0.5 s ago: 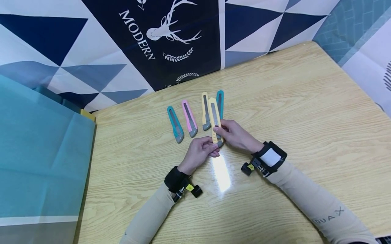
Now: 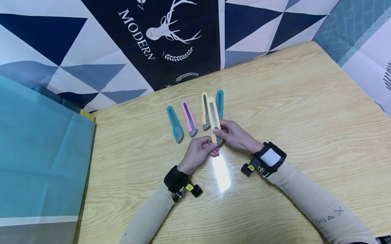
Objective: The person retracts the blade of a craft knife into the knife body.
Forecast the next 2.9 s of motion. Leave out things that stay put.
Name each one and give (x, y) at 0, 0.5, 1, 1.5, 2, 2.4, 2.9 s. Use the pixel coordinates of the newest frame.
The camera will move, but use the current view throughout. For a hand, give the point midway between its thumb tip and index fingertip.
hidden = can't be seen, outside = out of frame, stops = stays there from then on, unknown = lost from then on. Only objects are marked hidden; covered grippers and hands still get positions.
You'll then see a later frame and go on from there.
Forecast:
yellow craft knife: (214, 121) (214, 122) (216, 120) (218, 118) (218, 115) (235, 108) (235, 112)
right hand: (219, 129) (219, 129) (221, 129) (221, 129) (224, 127) (240, 116) (246, 115)

